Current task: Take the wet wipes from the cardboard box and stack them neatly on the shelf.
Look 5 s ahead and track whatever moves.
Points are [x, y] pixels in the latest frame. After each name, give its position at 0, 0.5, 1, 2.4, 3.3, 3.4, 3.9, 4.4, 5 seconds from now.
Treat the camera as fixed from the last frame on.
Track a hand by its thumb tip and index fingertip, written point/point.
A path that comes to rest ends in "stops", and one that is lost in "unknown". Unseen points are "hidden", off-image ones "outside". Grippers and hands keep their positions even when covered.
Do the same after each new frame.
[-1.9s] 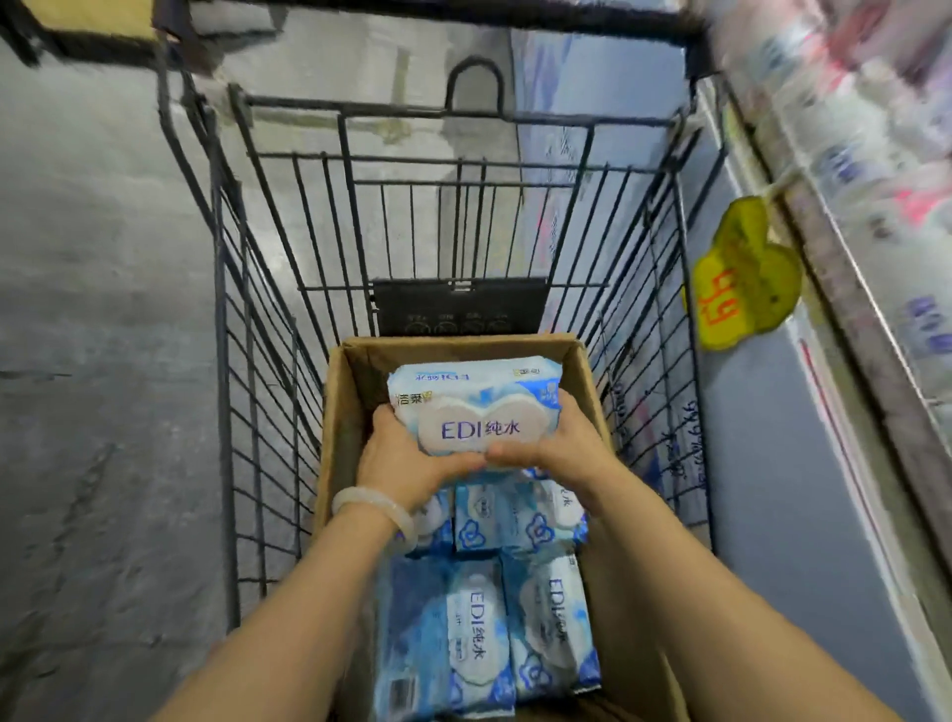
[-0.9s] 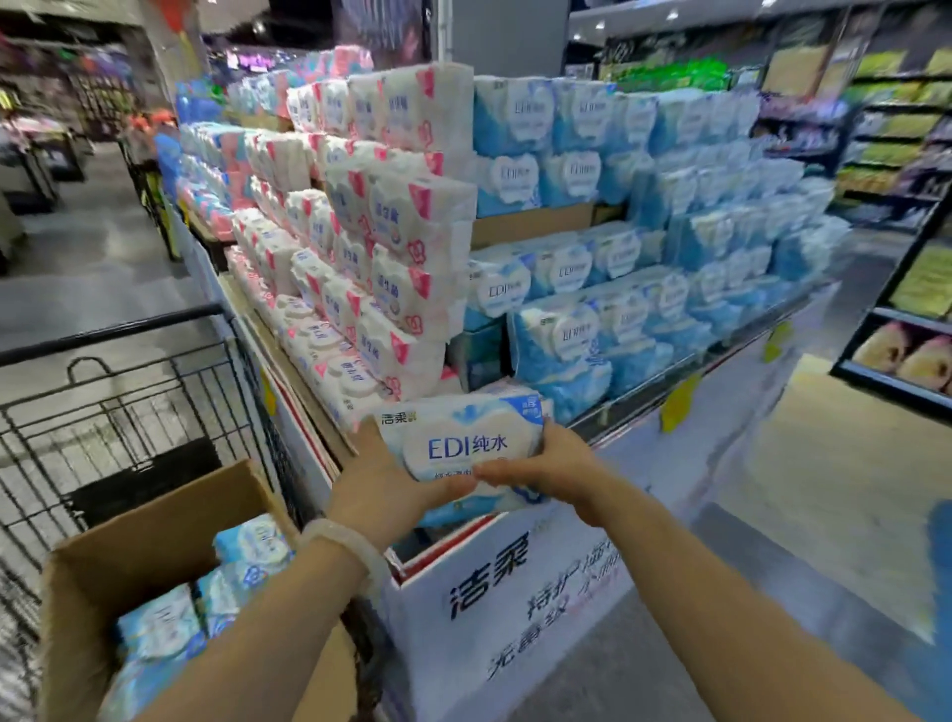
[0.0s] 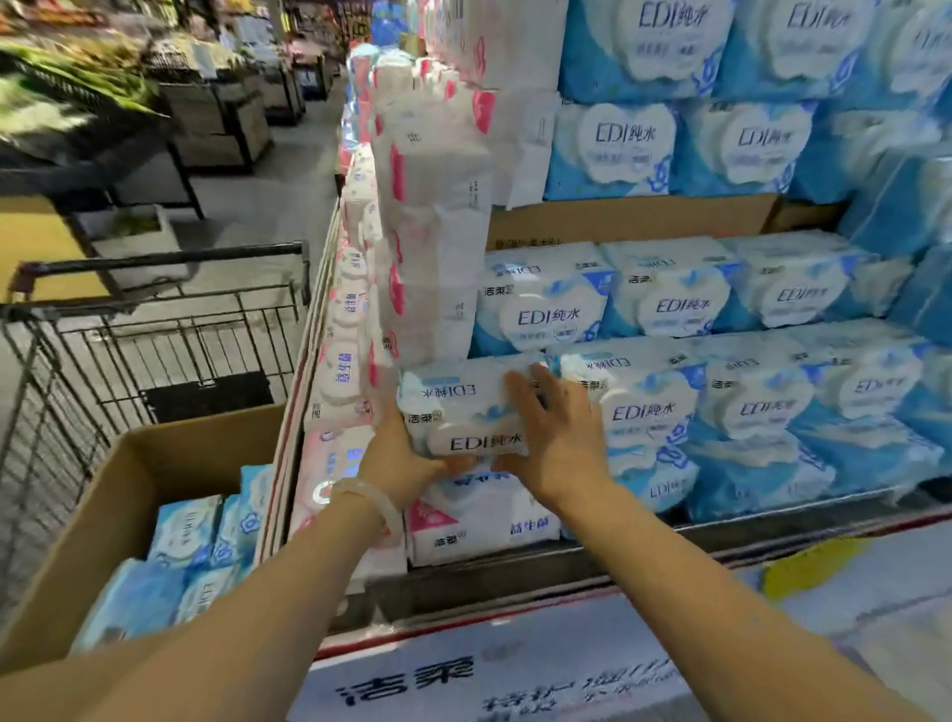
blue and white wet wipes pack: [131, 603] [131, 603] [131, 603] [131, 603] [176, 561] [194, 555] [203, 553] [169, 519] [10, 462]
left hand: [470, 466]/[431, 396] [468, 459]/[425, 373] [426, 484]/[361, 366] [63, 562]/[46, 520] [146, 570]/[156, 534] [163, 569]/[170, 536] [163, 580]/[173, 536] [150, 533]/[162, 510] [11, 486]/outside
right hand: [495, 494]/[516, 391] [493, 451]/[502, 355] [432, 474]/[426, 357] [111, 600]/[134, 546] [191, 575]/[203, 542] [215, 557]/[228, 532] [175, 578]/[242, 550] [169, 527]/[216, 506] [28, 486]/[112, 430]

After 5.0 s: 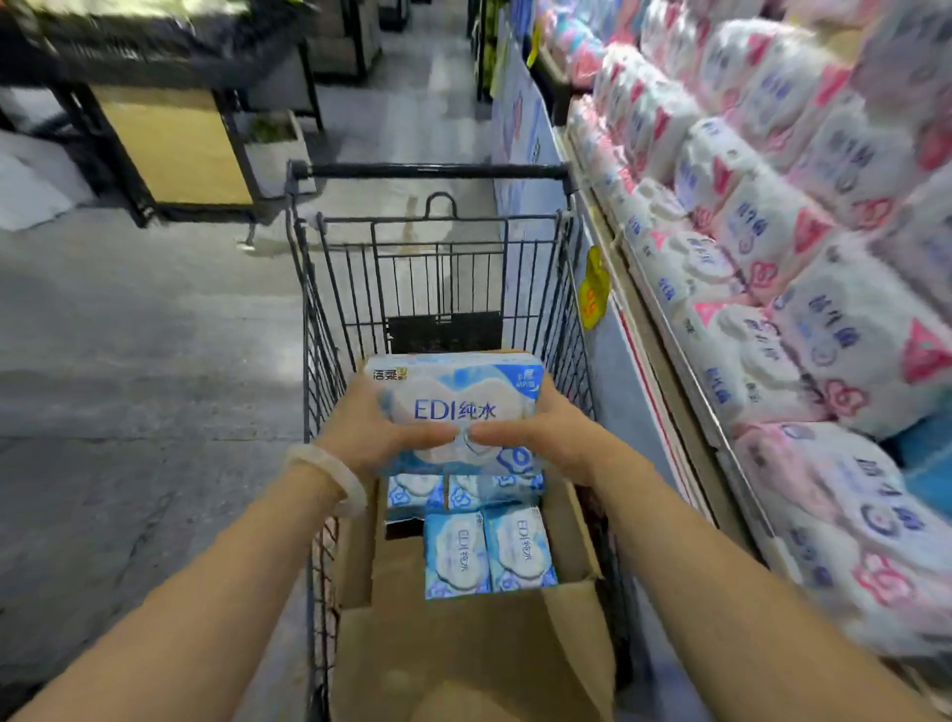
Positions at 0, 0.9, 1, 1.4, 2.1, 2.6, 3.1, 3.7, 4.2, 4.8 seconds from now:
blue and white wet wipes pack: [455, 412] outside outside outside outside outside outside stops
left hand: [451, 440]/[438, 409] outside unknown
right hand: [465, 441]/[490, 379] outside outside outside outside outside outside outside [604, 660]/[528, 529] [482, 499]/[485, 441]

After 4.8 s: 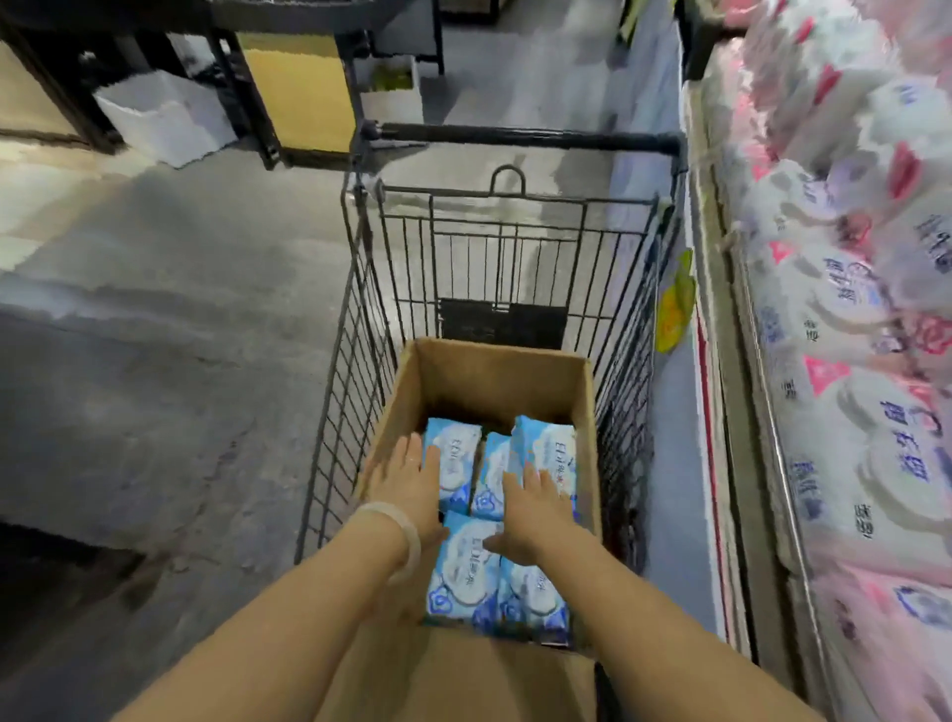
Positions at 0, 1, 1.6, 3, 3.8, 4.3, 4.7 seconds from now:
blue and white wet wipes pack: [547, 459] [542, 462] [471, 435] hidden hidden hidden hidden
left hand: [450, 517]/[431, 431] [550, 457]/[536, 421] [462, 466]/[467, 436] unknown
right hand: [483, 534]/[504, 464] [532, 445]/[528, 473] [464, 460]/[535, 445] unknown

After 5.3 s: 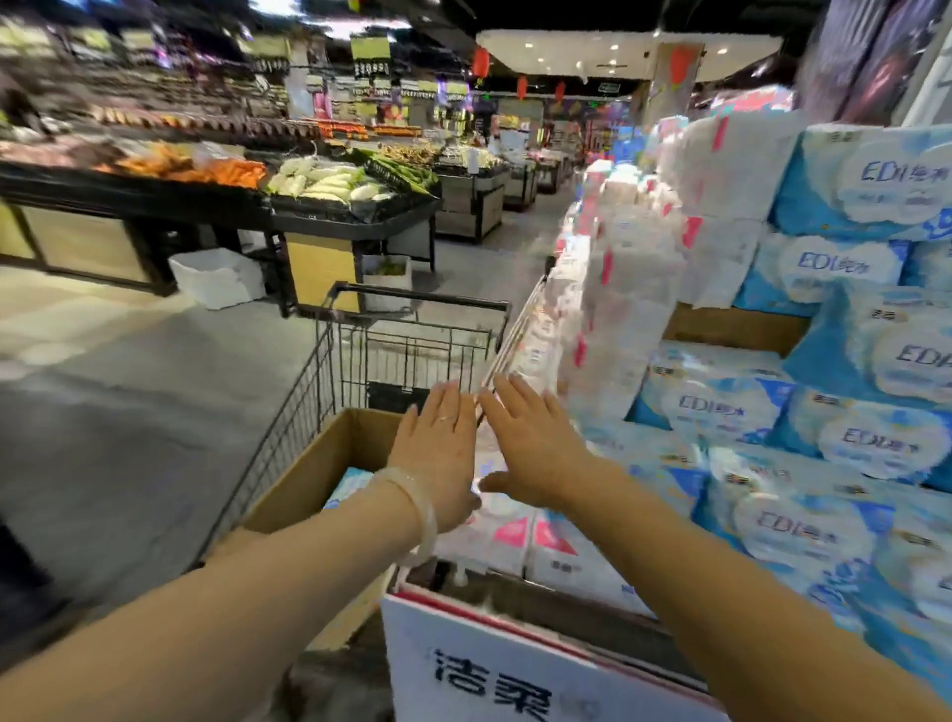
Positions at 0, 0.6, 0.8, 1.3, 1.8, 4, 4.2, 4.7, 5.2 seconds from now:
blue and white wet wipes pack: [347, 543] [347, 543] [347, 543] [347, 543] [349, 540] [354, 344] [393, 391] [683, 433] [794, 301]
left hand: [487, 481]/[467, 378] [282, 484]/[268, 409] [281, 461]/[273, 401] [331, 475]/[338, 437] [347, 536]/[364, 509] [357, 365]/[358, 336] [367, 414]/[412, 368] [667, 462]/[625, 381] [785, 328]/[719, 271]
right hand: [472, 475]/[479, 377] [335, 462]/[342, 401] [343, 448]/[354, 399] [369, 480]/[403, 450] [356, 541]/[365, 568] [330, 363]/[400, 350] [375, 432]/[469, 408] [676, 504]/[744, 459] [791, 366]/[836, 307]

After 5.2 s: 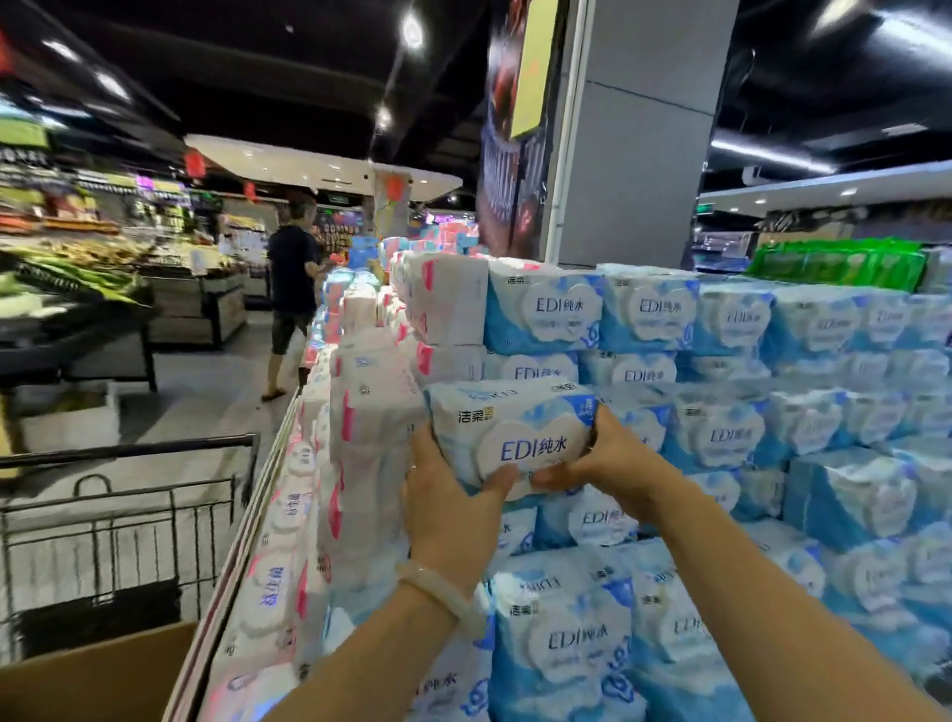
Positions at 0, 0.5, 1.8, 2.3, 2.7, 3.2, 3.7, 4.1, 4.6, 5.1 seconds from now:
blue and white wet wipes pack: [516, 435] [504, 443] [477, 436] [488, 443] stops
left hand: [516, 463]/[451, 412] [494, 474]/[443, 427] [456, 490]/[435, 403] [467, 528]/[450, 415] [337, 691]/[278, 555] outside outside outside outside outside
right hand: [530, 494]/[546, 423] [507, 487]/[568, 403] [488, 469]/[503, 382] [492, 477]/[507, 381] [337, 690]/[320, 553] outside outside outside outside outside

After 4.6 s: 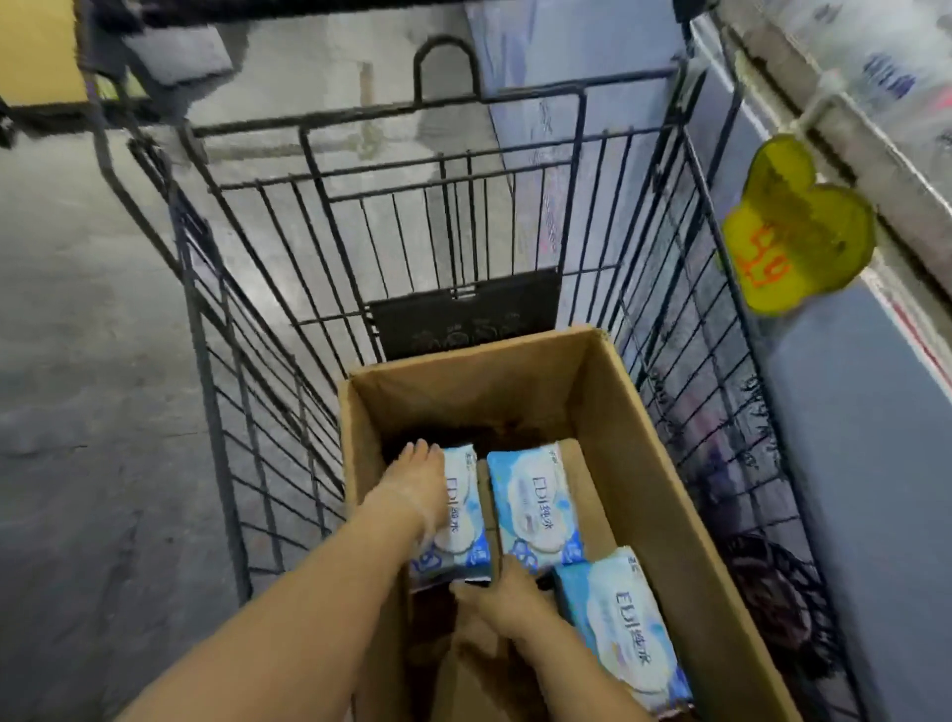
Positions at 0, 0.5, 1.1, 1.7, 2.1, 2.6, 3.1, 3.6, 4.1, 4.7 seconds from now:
blue and white wet wipes pack: [451, 514] [448, 517] [506, 468] outside hidden hidden hidden hidden hidden hidden
left hand: [446, 505]/[431, 430] [468, 518]/[432, 458] [487, 480]/[423, 413] outside unknown
right hand: [438, 586]/[463, 555] [431, 523]/[437, 535] [480, 527]/[507, 487] outside/[655, 553] unknown

